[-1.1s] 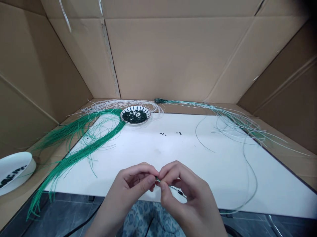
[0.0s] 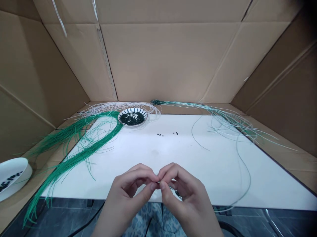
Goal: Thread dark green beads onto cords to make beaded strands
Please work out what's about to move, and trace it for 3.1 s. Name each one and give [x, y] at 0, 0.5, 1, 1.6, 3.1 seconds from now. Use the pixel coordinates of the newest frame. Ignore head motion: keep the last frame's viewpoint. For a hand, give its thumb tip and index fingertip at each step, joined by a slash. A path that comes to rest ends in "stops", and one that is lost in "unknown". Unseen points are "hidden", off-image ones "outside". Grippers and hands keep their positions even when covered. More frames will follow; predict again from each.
pale green cord: [250, 180] [258, 183] [260, 187] stops
left hand: [160, 182]/[160, 183] [162, 182]/[157, 179] [159, 180]/[159, 186] [162, 180]/[158, 182] [167, 187]/[161, 184]

